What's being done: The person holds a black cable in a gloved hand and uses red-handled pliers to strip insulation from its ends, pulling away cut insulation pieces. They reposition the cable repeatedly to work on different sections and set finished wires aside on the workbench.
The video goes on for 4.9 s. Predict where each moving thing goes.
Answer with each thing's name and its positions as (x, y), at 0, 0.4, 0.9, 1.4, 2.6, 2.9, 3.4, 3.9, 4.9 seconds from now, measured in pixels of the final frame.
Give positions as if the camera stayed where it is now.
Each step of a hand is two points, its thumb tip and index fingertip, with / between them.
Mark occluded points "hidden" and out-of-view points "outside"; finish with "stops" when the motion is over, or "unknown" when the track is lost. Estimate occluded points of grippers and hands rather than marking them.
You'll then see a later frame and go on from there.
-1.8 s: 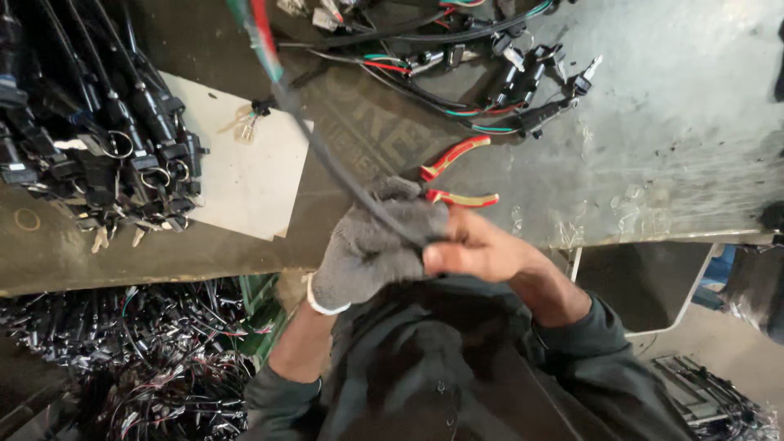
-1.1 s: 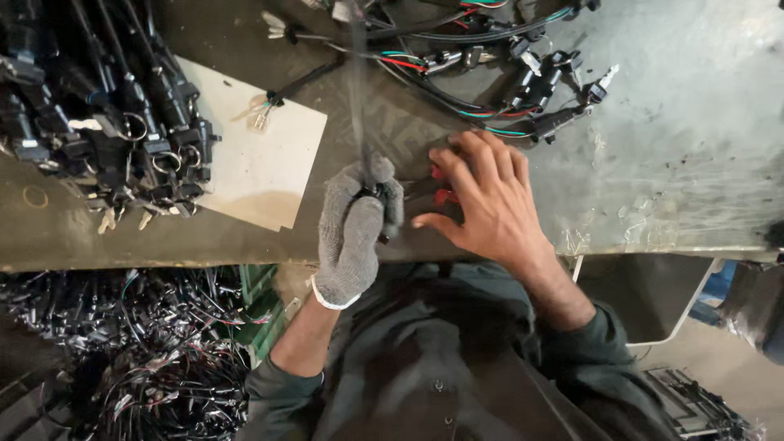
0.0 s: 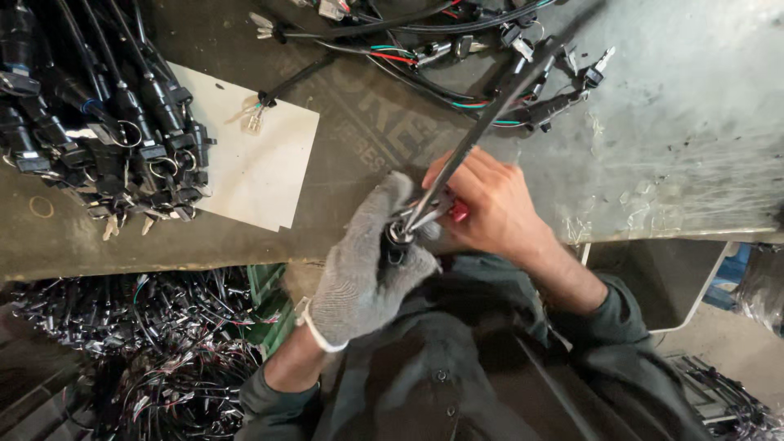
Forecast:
red and yellow handled pliers: (451, 211) (446, 218) (441, 228) (448, 234) (428, 178) (432, 172) stops
black cable with ignition switch: (472, 137) (480, 144) (479, 138) (521, 213) (96, 92) hidden hidden hidden hidden
black cable with ignition switch: hidden hidden hidden hidden hidden outside (611, 89) (363, 240) (354, 125)
left hand: (421, 263)/(390, 184) (424, 247)/(379, 188) (404, 227)/(382, 185) (424, 285)/(433, 218) (199, 176)/(130, 146) (339, 198)/(294, 150) (428, 204)/(441, 178) (287, 207)/(311, 190) (379, 207)/(399, 184)
right hand: (425, 212)/(437, 187) (422, 217)/(443, 200) (425, 237)/(444, 210) (395, 231)/(427, 212) (426, 157)/(449, 108) (518, 11)/(530, 6) (536, 173)/(492, 179) (391, 253)/(393, 234) (422, 195)/(398, 159)

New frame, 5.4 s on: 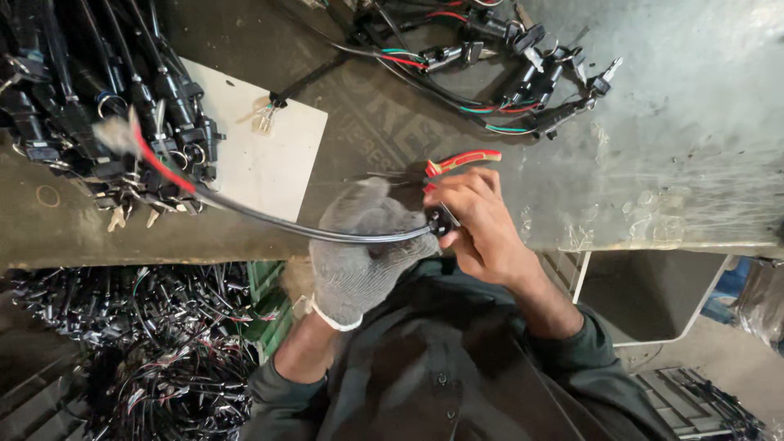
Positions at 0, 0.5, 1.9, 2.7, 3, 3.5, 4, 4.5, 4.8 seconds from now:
red and yellow handled pliers: (436, 173) (436, 173) (436, 173) (432, 182) (508, 187) (445, 215) (442, 216) (449, 222) (435, 223)
black cable with ignition switch: (331, 235) (322, 201) (356, 209) (329, 102) (445, 130) (480, 139) (442, 136) (467, 118) (453, 122)
left hand: (424, 240)/(401, 215) (425, 235)/(410, 211) (421, 265)/(429, 228) (360, 201)/(365, 176) (393, 236)/(401, 217) (392, 248)/(397, 187) (413, 246)/(377, 191) (393, 227)/(389, 192) (401, 234)/(378, 185)
right hand: (443, 230)/(434, 198) (434, 226)/(424, 192) (418, 256)/(397, 242) (416, 207)/(438, 155) (465, 209)/(452, 189) (418, 215)/(442, 196) (417, 216)/(444, 195) (443, 228)/(454, 210) (413, 233)/(439, 214)

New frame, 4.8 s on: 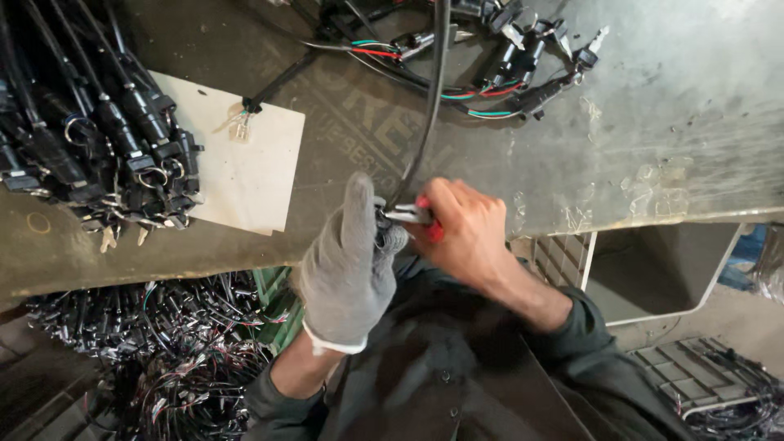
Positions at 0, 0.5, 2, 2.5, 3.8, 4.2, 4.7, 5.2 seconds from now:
red and yellow handled pliers: (423, 217) (432, 229) (412, 174) stops
black cable with ignition switch: (432, 110) (504, 156) (23, 126) hidden hidden hidden hidden hidden
black cable with ignition switch: hidden hidden hidden (454, 81) (469, 265) (544, 274) (306, 198) (301, 233)
left hand: (391, 231)/(360, 183) (414, 287)/(411, 219) (92, 202)/(71, 157) (425, 208)/(393, 150) (450, 287)/(475, 272) (530, 299)/(500, 279) (365, 206)/(361, 182) (409, 234)/(375, 181)
right hand: (405, 228)/(430, 207) (391, 241)/(421, 214) (407, 120)/(425, 84) (457, 78)/(476, 95) (498, 278)/(449, 225) (770, 216)/(664, 242) (399, 222)/(398, 179) (424, 222)/(410, 190)

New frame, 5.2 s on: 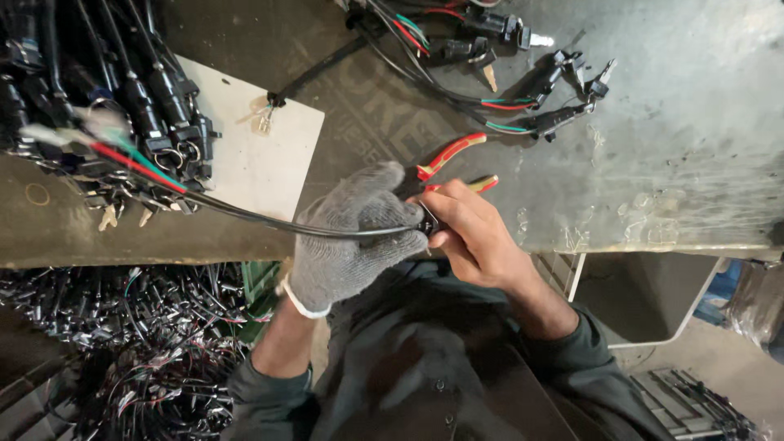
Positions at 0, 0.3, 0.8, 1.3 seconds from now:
black cable with ignition switch: (312, 230) (316, 164) (322, 200) (315, 199)
left hand: (418, 241)/(392, 186) (412, 237)/(386, 192) (428, 250)/(428, 197) (417, 252)/(421, 245)
right hand: (431, 231)/(421, 198) (432, 229)/(418, 196) (425, 234)/(404, 223) (417, 261)/(397, 258)

